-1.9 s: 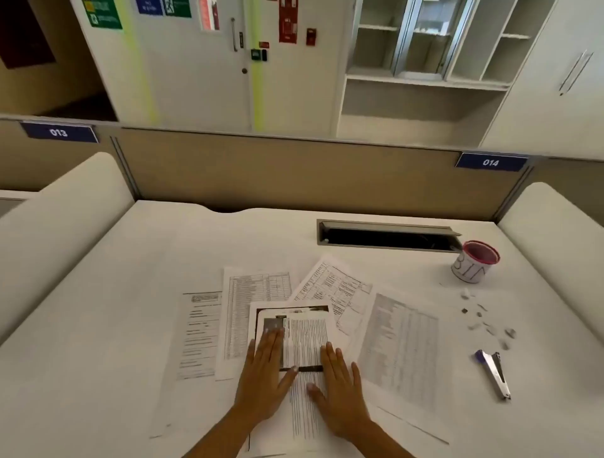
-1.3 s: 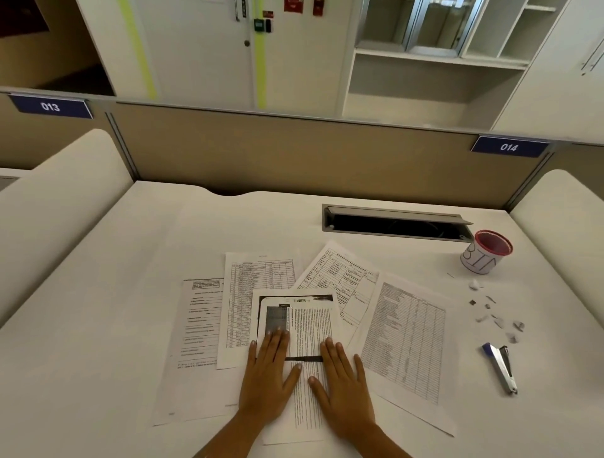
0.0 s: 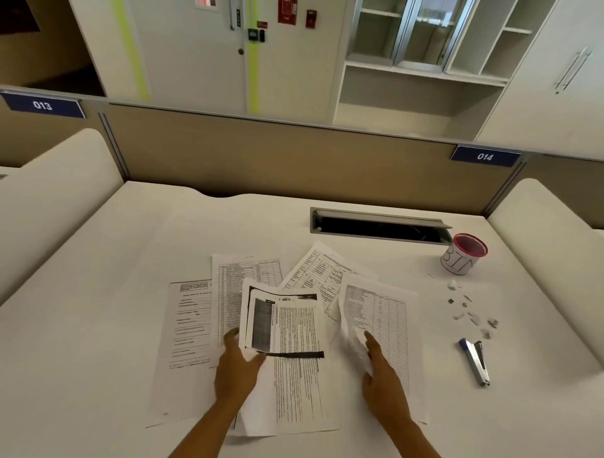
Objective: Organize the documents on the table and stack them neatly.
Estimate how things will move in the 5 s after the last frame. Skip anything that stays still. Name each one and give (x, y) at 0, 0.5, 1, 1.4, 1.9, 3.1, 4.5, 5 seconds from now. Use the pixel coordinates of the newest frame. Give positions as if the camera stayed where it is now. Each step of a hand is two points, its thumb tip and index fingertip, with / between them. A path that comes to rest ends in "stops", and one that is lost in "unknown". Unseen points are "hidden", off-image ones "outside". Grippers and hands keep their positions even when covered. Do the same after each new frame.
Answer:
stack of printed paper sheets: (297, 345) (300, 339) (285, 345) (279, 334) (307, 303) (316, 302) (228, 341) (223, 347)
left hand: (268, 355)/(242, 331) (247, 330)/(246, 321) (261, 333)/(250, 324) (255, 320)/(256, 309) (283, 278)/(288, 273) (272, 308)/(248, 290) (178, 366)/(159, 357) (201, 356)/(168, 354)
right hand: (367, 375)/(366, 332) (319, 365)/(305, 340) (261, 398)/(245, 371) (295, 344)/(323, 315) (332, 326)/(330, 322) (350, 316)/(364, 309) (271, 335)/(275, 317) (258, 355)/(279, 315)

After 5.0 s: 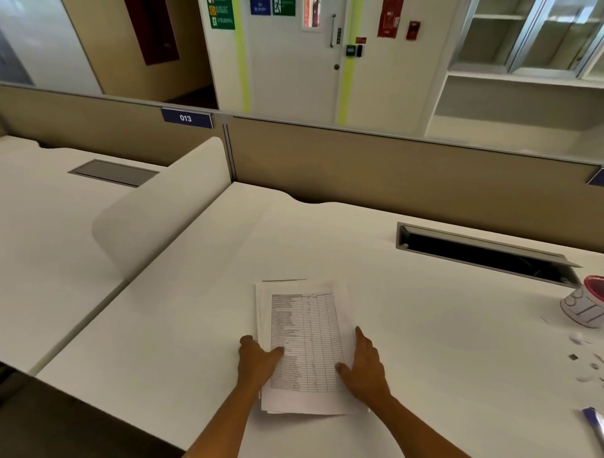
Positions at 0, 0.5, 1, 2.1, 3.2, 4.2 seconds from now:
stack of printed paper sheets: (305, 345) (317, 331) (363, 317) (401, 306) (410, 300) (410, 306)
left hand: (285, 348)/(256, 338) (289, 322)/(289, 316) (338, 307)/(340, 302) (364, 282)/(364, 270) (362, 286)/(363, 271) (366, 301)/(365, 290)
right hand: (336, 360)/(360, 326) (349, 347)/(366, 327) (405, 325)/(405, 318) (456, 315)/(444, 303) (461, 324)/(448, 313) (458, 340)/(443, 327)

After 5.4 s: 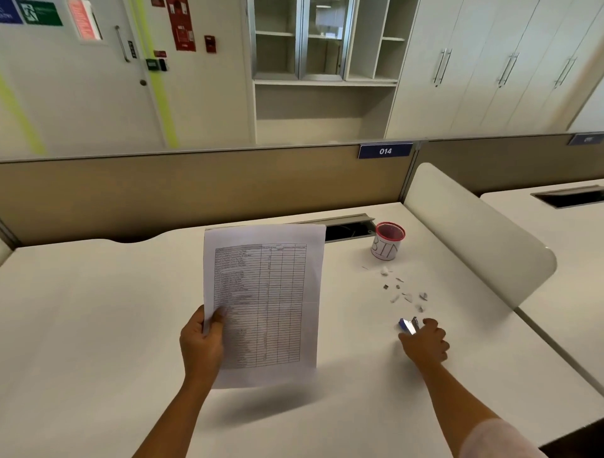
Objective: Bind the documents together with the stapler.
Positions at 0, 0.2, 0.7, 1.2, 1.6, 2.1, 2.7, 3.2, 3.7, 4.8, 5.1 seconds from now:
stack of printed paper sheets: (263, 305) (260, 306) (251, 314) (248, 334) (241, 347) (235, 351) (224, 360) (216, 360) (213, 363) (215, 343) (219, 344)
silver and blue stapler: (412, 330) (412, 331) (391, 318) (350, 278) (306, 280) (287, 286) (256, 296) (242, 298) (246, 300) (268, 284) (317, 268)
left hand: (222, 309)/(221, 303) (219, 310)/(218, 304) (208, 316)/(206, 308) (198, 329)/(200, 320) (196, 332)/(205, 323) (192, 335)/(199, 322) (187, 335)/(197, 322) (177, 335)/(186, 324) (179, 337)/(186, 326) (185, 322)/(189, 314) (186, 328)/(189, 318)
right hand: (402, 338)/(423, 327) (401, 341)/(419, 332) (388, 314)/(384, 323) (357, 257)/(337, 267) (294, 291)/(305, 262) (274, 297)/(289, 260) (248, 306)/(263, 278) (238, 311)/(256, 282) (241, 317)/(256, 285) (262, 301)/(272, 262) (303, 273)/(320, 254)

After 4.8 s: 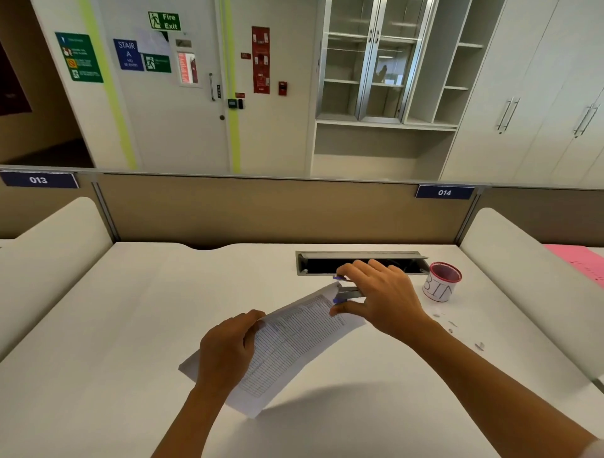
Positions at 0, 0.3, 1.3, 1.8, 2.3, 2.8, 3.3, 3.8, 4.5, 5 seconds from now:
stack of printed paper sheets: (280, 345) (280, 348) (283, 343) (280, 316) (301, 313) (297, 338) (301, 338) (299, 342) (302, 333) (298, 336)
silver and blue stapler: (347, 292) (381, 289) (404, 375) (413, 374) stops
left hand: (260, 319)/(259, 315) (256, 326)/(257, 319) (249, 328)/(254, 322) (258, 327)/(264, 309) (316, 368)/(303, 322) (287, 264)/(278, 238) (293, 256)/(292, 255) (300, 257)/(298, 251) (303, 257)/(300, 251) (302, 262)/(299, 252)
right hand: (329, 311)/(339, 279) (364, 295)/(379, 280) (396, 367)/(410, 355) (308, 294)/(308, 285) (323, 272)/(317, 267) (320, 268)/(316, 263) (318, 260)/(312, 260) (322, 250)/(313, 259) (330, 250)/(319, 244) (315, 258)/(316, 245)

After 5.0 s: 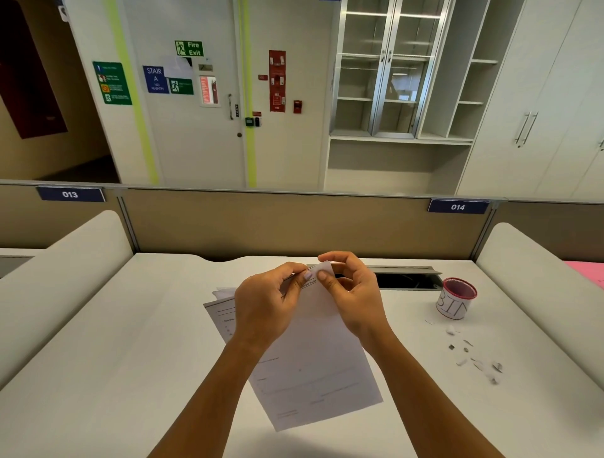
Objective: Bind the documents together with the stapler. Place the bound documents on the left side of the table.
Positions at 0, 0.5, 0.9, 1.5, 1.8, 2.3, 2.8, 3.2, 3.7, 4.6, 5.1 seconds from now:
stack of printed paper sheets: (302, 347) (303, 344) (286, 330) (279, 311) (276, 291) (297, 307) (295, 334) (283, 359) (275, 300) (273, 290) (272, 292)
left hand: (308, 273)/(305, 264) (308, 272)/(305, 263) (270, 246)/(271, 243) (220, 244)/(208, 247) (310, 297)/(294, 287) (279, 310)/(283, 301) (270, 312)/(274, 305) (265, 363)/(255, 359) (251, 316)/(235, 296) (269, 328)/(258, 315) (272, 339)/(259, 314)
right hand: (320, 270)/(321, 257) (326, 265)/(322, 258) (317, 306)/(317, 293) (359, 333)/(339, 322) (322, 349)/(318, 310) (303, 356)/(306, 323) (340, 336)/(338, 329) (318, 360)/(316, 350) (297, 315)/(301, 301) (282, 322)/(290, 304) (288, 332)/(300, 310)

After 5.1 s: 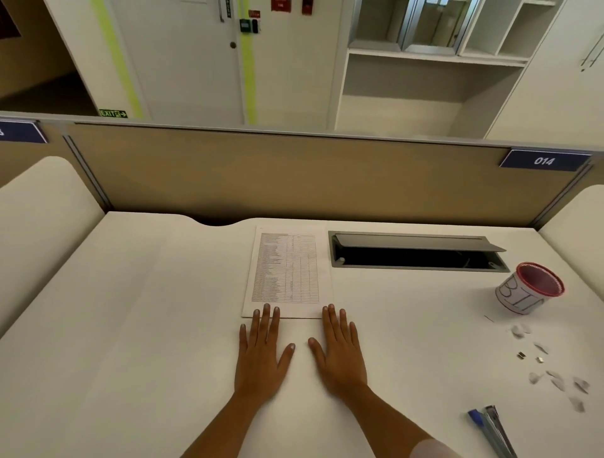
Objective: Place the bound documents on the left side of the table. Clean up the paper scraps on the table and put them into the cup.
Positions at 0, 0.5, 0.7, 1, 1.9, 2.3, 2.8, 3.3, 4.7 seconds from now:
bunch of small paper scraps: (561, 382) (561, 382) (561, 382) (561, 382) (561, 382) (561, 382) (562, 386) (545, 374) (581, 278)
left hand: (291, 344)/(274, 310) (331, 417)/(321, 377) (341, 444)/(334, 402) outside/(348, 423) (416, 415)/(388, 389) (421, 416)/(398, 374) (426, 416)/(397, 374) (422, 413)/(396, 375) (420, 404)/(401, 369)
right hand: (313, 337)/(328, 307) (341, 410)/(352, 371) (356, 442)/(366, 396) outside/(375, 413) (514, 404)/(515, 367) (577, 399)/(585, 372) (561, 395)/(570, 373) (529, 378)/(526, 371) (603, 245)/(585, 261)

